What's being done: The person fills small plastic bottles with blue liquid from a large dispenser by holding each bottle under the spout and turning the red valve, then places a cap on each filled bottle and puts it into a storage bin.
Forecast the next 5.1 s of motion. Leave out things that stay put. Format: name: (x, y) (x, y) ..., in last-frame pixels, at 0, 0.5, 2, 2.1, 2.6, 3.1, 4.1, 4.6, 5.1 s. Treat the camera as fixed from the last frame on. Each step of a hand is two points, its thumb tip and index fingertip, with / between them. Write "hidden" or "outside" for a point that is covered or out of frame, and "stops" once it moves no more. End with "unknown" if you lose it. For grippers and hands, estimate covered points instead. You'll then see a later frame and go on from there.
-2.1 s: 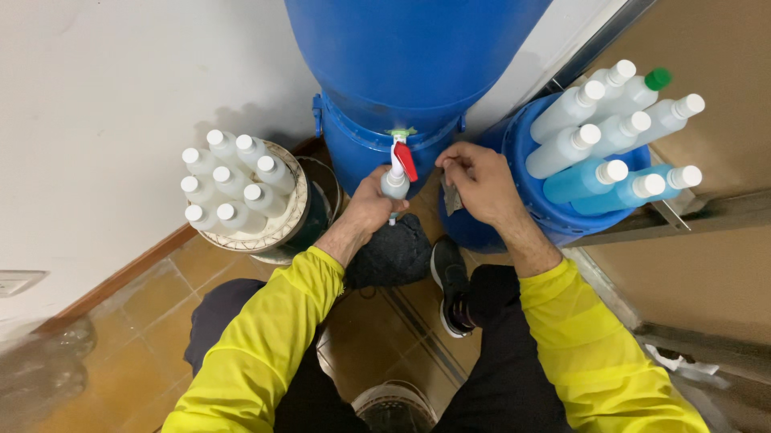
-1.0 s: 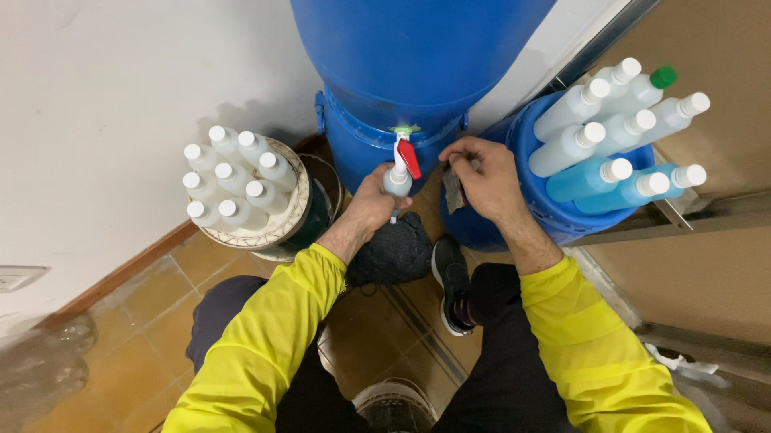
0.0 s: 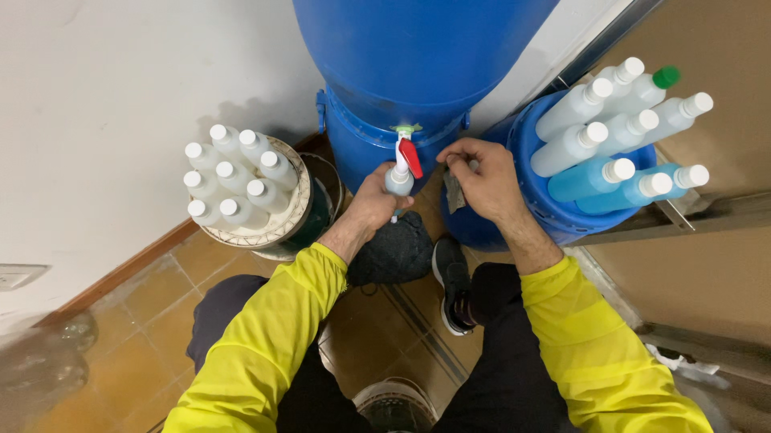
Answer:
white screw cap: (473, 165) (473, 165) (467, 168) (467, 168) (452, 171) hidden hidden hidden (478, 163)
red valve handle: (410, 158) (410, 158) (410, 158) (410, 158) (410, 158) (411, 157) (412, 156) (418, 147) (419, 144)
right hand: (454, 154)/(439, 155) (453, 155)/(438, 156) (443, 162)/(433, 161) (442, 163)/(433, 162) (413, 187)/(416, 147) (409, 178)/(418, 148) (412, 174)/(416, 150) (429, 148)/(415, 135) (463, 170)/(448, 161)

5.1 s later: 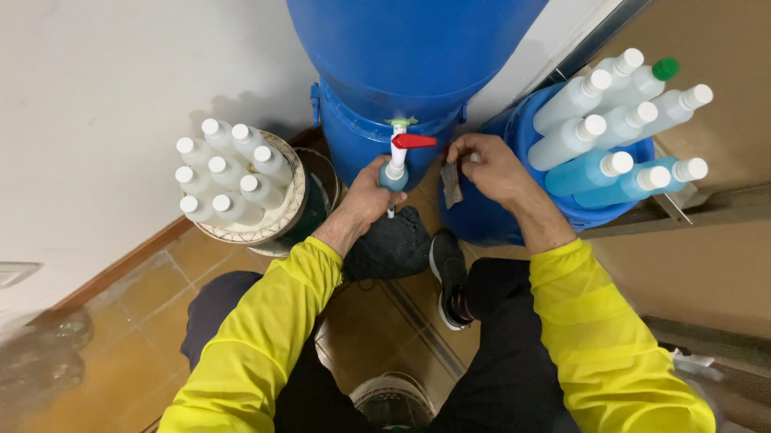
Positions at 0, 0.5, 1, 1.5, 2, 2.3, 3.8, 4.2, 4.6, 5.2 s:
small translucent plastic bottle: (393, 178) (409, 208) (400, 212) (411, 202) (407, 205) (409, 205) (531, 185) outside (672, 144) (660, 146)
white screw cap: (475, 156) (418, 195) (398, 208) (414, 191) (413, 200) (418, 199) (601, 172) outside (725, 129) (703, 133)
left hand: (409, 196)/(402, 165) (432, 227)/(435, 188) (420, 224)/(427, 189) (433, 224)/(436, 180) (426, 223)/(433, 189) (428, 224)/(434, 191) (430, 218)/(440, 167) (427, 214)/(436, 194) (426, 215)/(435, 199) (424, 212)/(432, 198)
right hand: (459, 164)/(444, 154) (408, 194)/(394, 179) (406, 208)/(390, 186) (420, 199)/(409, 169) (415, 206)/(406, 185) (411, 207)/(412, 186) (546, 167)/(552, 149) outside (691, 117)/(697, 139) (672, 96)/(699, 93)

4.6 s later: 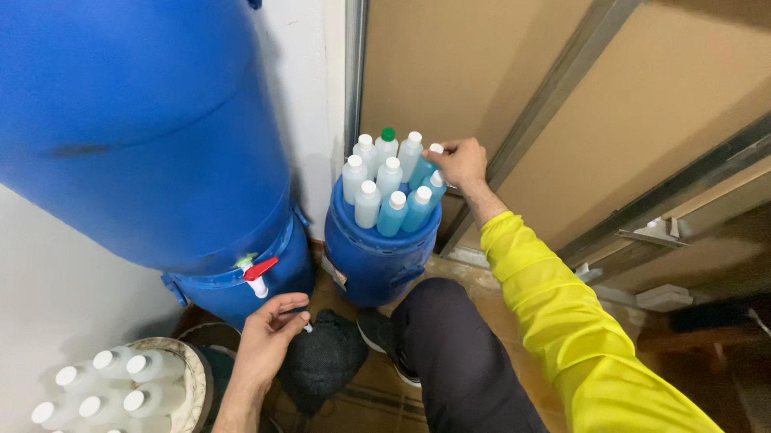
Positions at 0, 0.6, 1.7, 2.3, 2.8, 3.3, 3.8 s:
small translucent plastic bottle: (408, 158) (409, 152) (290, 309) (273, 328) (278, 326) (271, 313) (271, 308)
white screw cap: (414, 137) (419, 130) (263, 302) (248, 319) (262, 328) (274, 334) (283, 340)
left hand: (308, 315)/(308, 298) (305, 314)/(306, 299) (265, 300)/(273, 289) (253, 321)/(259, 303) (230, 318)/(240, 313) (249, 308)/(280, 327) (248, 305)/(279, 317)
right hand: (425, 148)/(439, 157) (410, 142)/(421, 133) (292, 342)/(286, 327) (262, 352)/(269, 325) (273, 339)/(271, 311) (261, 325)/(264, 297) (261, 274)/(261, 249)

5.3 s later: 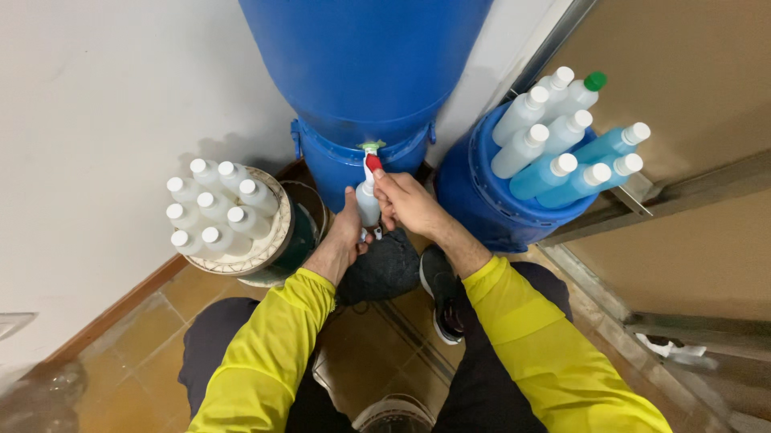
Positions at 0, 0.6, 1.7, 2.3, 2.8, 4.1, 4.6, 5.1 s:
right hand: (378, 168)/(385, 203) (381, 166)/(390, 206) (383, 168)/(380, 166) (368, 186)/(371, 151) (375, 175)/(377, 154) (375, 191)/(379, 159) stops

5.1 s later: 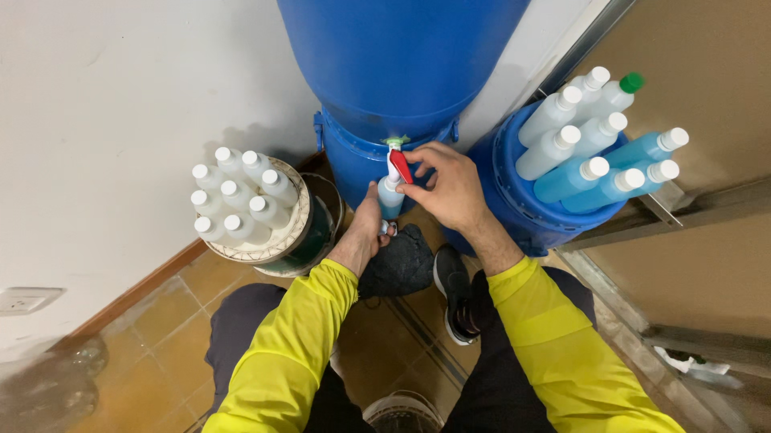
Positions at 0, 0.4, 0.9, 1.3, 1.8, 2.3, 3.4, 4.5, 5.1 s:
small translucent plastic bottle: (390, 198) (390, 199) (389, 199) (390, 199) (390, 199) (390, 199) (388, 202) (412, 239) (410, 243)
white screw cap: (384, 227) (384, 227) (383, 227) (384, 227) (384, 226) (384, 227) (373, 232) (397, 228) (402, 233)
left hand: (374, 182)/(390, 203) (374, 184)/(390, 203) (375, 183)/(390, 201) (374, 184)/(390, 202) (374, 184)/(391, 203) (374, 183)/(392, 204) (372, 198)/(379, 210) (411, 239)/(395, 225) (411, 239)/(402, 226)
right hand: (401, 187)/(403, 157) (402, 187)/(402, 156) (401, 186)/(403, 156) (401, 187)/(403, 156) (401, 186)/(404, 156) (402, 184)/(404, 155) (378, 223)/(374, 193) (390, 257)/(395, 218) (389, 259)/(398, 226)

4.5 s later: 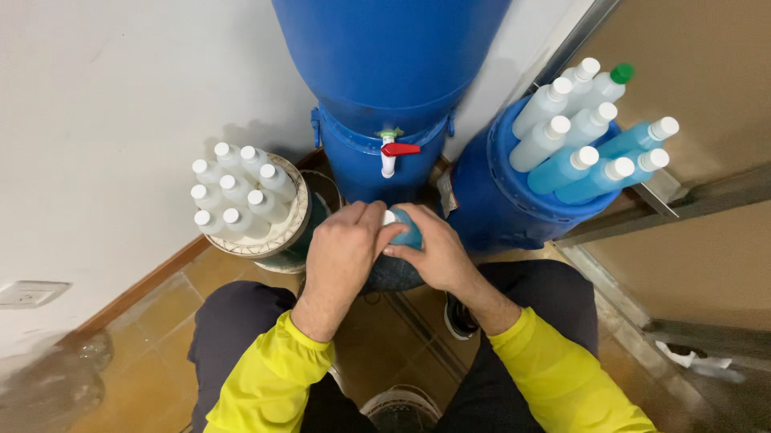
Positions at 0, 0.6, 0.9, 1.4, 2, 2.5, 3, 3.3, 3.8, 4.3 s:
small translucent plastic bottle: (405, 230) (404, 233) (400, 236) (404, 245) (402, 242) (460, 203) (724, 63) (649, 108) (628, 116) (622, 118)
white screw cap: (388, 218) (392, 224) (384, 218) (387, 222) (390, 227) (484, 177) outside (682, 85) (646, 98) hidden
plastic bottle with green cap: (604, 90) (604, 90) (604, 90) (604, 90) (604, 90) (604, 90) (604, 90) (604, 90) (604, 90) (628, 66)
left hand: (402, 229)/(386, 215) (401, 229)/(393, 216) (396, 225)/(381, 224) (399, 237)/(430, 231) (430, 225)/(426, 198) (398, 195)/(409, 173) (421, 220)/(430, 219) (420, 224)/(428, 221) (418, 225)/(426, 222) (414, 225)/(422, 221)
right hand: (383, 247)/(388, 209) (382, 250)/(392, 218) (380, 250)/(385, 217) (382, 241)/(388, 215) (384, 249)/(389, 219) (440, 219)/(463, 184) (693, 57)/(743, 57) (630, 101)/(684, 101) (609, 117)/(646, 98) (632, 69)/(646, 48)

